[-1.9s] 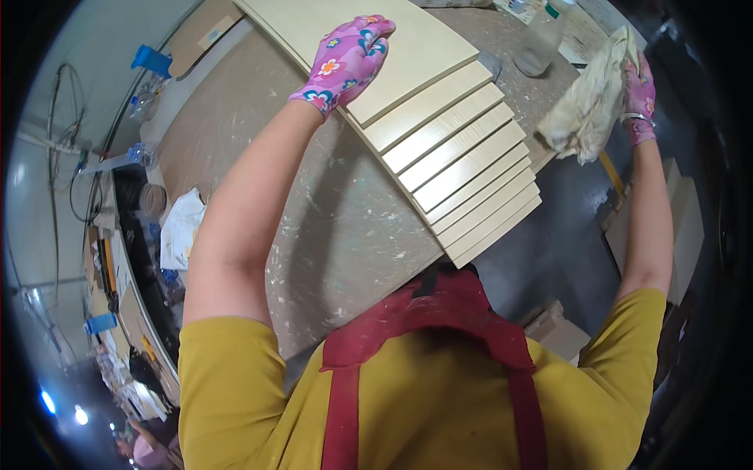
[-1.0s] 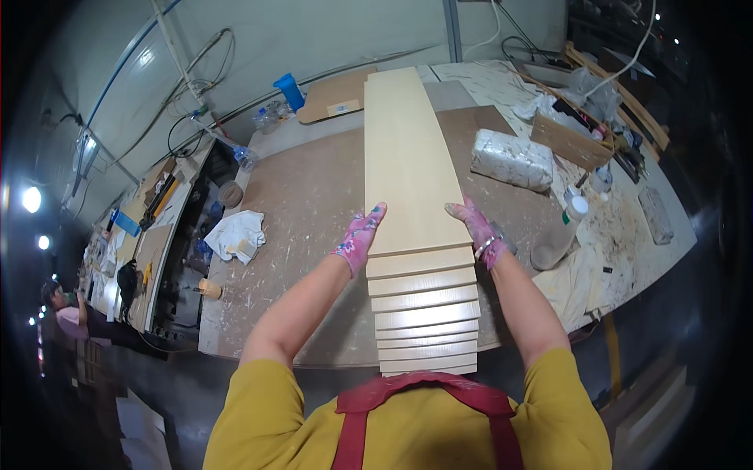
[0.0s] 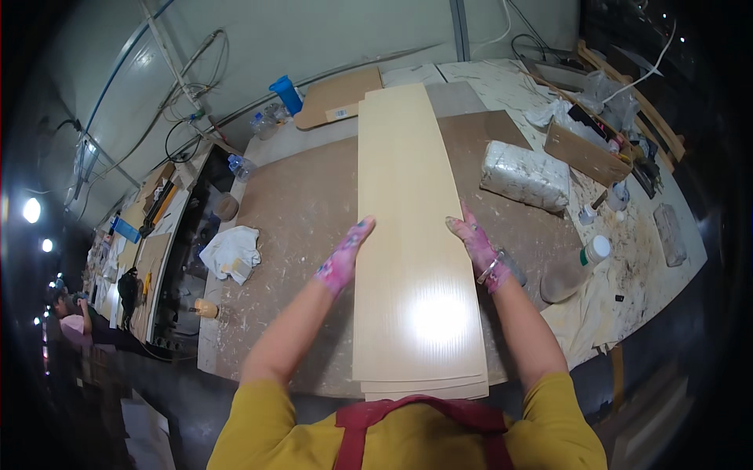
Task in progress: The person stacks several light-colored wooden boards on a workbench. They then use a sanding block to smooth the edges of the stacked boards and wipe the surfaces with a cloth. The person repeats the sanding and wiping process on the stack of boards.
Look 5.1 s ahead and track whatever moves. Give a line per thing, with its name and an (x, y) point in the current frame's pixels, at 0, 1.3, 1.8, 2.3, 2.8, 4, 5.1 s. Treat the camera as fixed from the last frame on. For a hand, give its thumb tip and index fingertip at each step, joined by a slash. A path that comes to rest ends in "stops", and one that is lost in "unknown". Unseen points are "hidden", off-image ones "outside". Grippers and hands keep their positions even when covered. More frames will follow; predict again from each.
stack of light wooden boards: (409, 223) (414, 296) (413, 271) (373, 262) (423, 257) (414, 276) (363, 335)
left hand: (366, 228)/(373, 221) (369, 258)/(377, 258) (376, 252)/(383, 251) (320, 248)/(342, 254) (375, 266)/(393, 268) (415, 344)/(419, 303) (304, 329)/(278, 309)
right hand: (448, 218)/(454, 199) (468, 400)/(469, 386) (474, 386)/(468, 380) (396, 410)/(396, 395) (468, 407)/(463, 396) (524, 428)/(531, 401) (433, 267)/(442, 257)

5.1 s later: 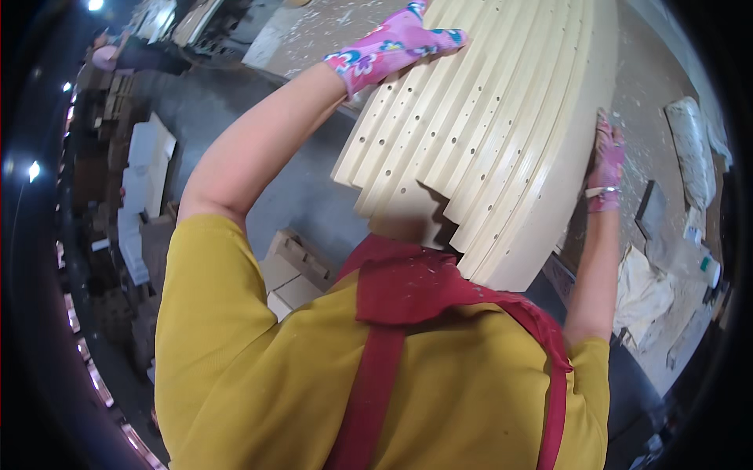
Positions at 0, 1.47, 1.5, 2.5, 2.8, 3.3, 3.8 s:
stack of light wooden boards: (500, 106) (541, 51) (540, 47) (531, 26) (506, 4) (502, 1) outside
left hand: (469, 38)/(424, 9) (439, 52)/(404, 25) (437, 52)/(403, 26) outside/(440, 15) outside outside outside
right hand: (599, 114)/(602, 114) (599, 110)/(625, 107) (600, 107)/(626, 104) (588, 47)/(595, 51) (544, 13)/(580, 30) outside/(580, 12) outside

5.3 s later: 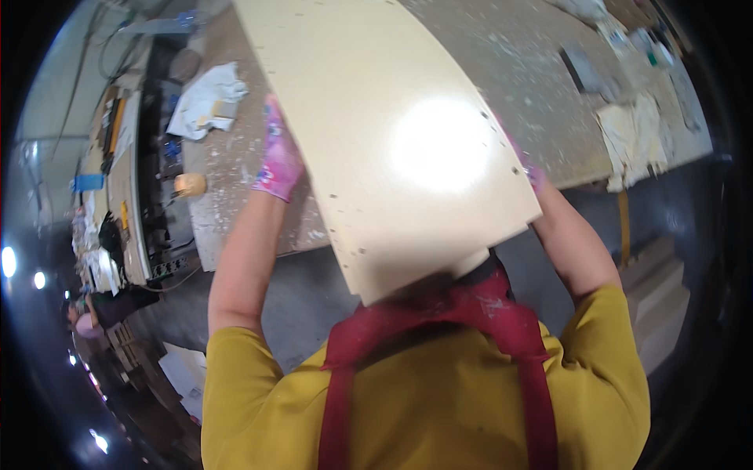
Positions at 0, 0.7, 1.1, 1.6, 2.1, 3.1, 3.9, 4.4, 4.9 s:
stack of light wooden boards: (365, 100) (325, 73) (322, 65) (316, 52) (333, 34) (430, 46) (441, 63) (439, 54) (423, 41)
right hand: (467, 94)/(432, 118) (445, 79)/(414, 82) (417, 59)/(396, 64) (398, 48)/(378, 55) (440, 42)/(410, 50) outside (499, 14)/(479, 23) outside/(469, 3) (552, 54)/(530, 55)

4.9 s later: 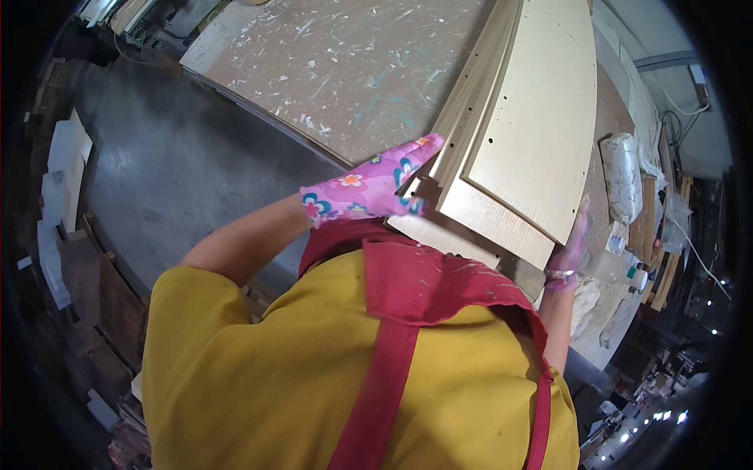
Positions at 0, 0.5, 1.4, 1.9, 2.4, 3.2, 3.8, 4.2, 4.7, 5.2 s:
stack of light wooden boards: (529, 100) (524, 118) (546, 135) (527, 175) (539, 183) (529, 176) (526, 97) (503, 74) (515, 66) (513, 89)
left hand: (428, 208)/(440, 139) (487, 87)/(485, 78) (396, 256)/(439, 149) (394, 262)/(424, 151) (426, 226)/(461, 137) (429, 171)/(456, 141) (440, 3)/(442, 20) outside/(511, 16) outside (529, 4)/(512, 4)
right hand: (581, 197)/(565, 183) (559, 193)/(550, 181) (486, 294)/(543, 248) (471, 302)/(530, 254) (496, 271)/(554, 230) (493, 256)/(546, 232) (569, 178)/(558, 163) (567, 79)/(547, 62) (582, 80)/(556, 62) (560, 75)/(558, 82)

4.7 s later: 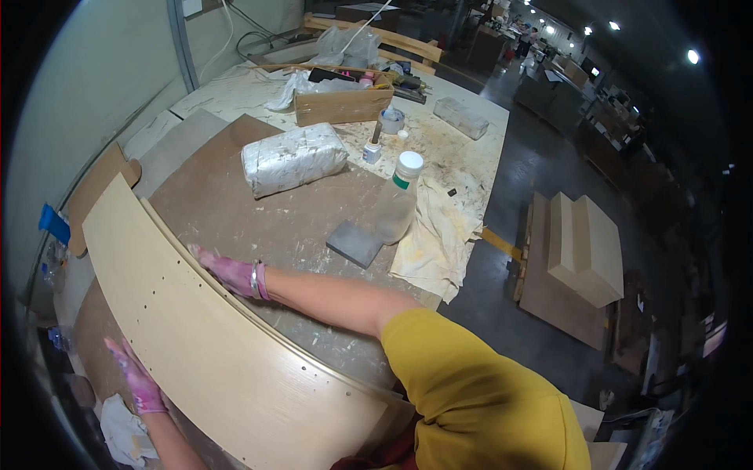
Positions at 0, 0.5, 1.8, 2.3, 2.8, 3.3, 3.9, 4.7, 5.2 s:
stack of light wooden boards: (194, 335) (218, 329) (284, 416) (283, 410) (270, 404) (278, 408) (289, 410) (292, 406) (291, 400)
left hand: (118, 340)/(130, 322) (128, 315)/(134, 313) outside (359, 465)/(289, 462) (353, 469)/(299, 462) (355, 468)/(295, 464) (354, 469)/(295, 463) (344, 460)/(297, 459) (339, 458)/(294, 458)
right hand: (187, 263)/(179, 273) (191, 275)/(200, 261) (393, 404)/(358, 354) (392, 403)/(360, 359) (392, 404)/(370, 368) (394, 401)/(375, 368) (396, 402)/(376, 373) (396, 402)/(376, 376) (378, 395)/(362, 361)

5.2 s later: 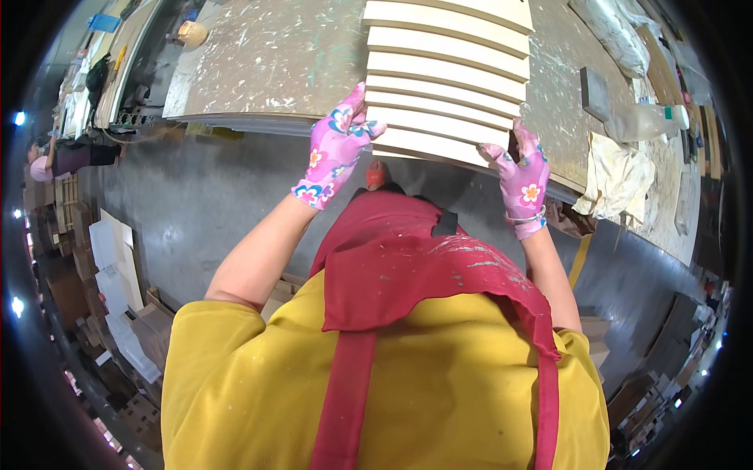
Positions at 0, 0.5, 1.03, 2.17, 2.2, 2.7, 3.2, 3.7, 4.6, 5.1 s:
stack of light wooden boards: (447, 53) (449, 55) (445, 54) outside outside outside outside (450, 25) stops
gray sanding block: (595, 94) (595, 94) (595, 94) (595, 94) (595, 94) (595, 94) (572, 78) (585, 127) (508, 214) (387, 158)
left hand: (381, 130)/(355, 88) (387, 151)/(366, 97) (389, 127)/(371, 90) (318, 34)/(319, 16) (311, 8)/outside outside outside outside outside outside
right hand: (483, 146)/(513, 119) (481, 171)/(502, 137) (486, 149)/(505, 129) (511, 121)/(526, 97) (526, 109)/(537, 89) (531, 4)/outside (557, 96)/(573, 79) (574, 134)/(597, 126) (487, 211)/(521, 207) (376, 180)/(403, 148)

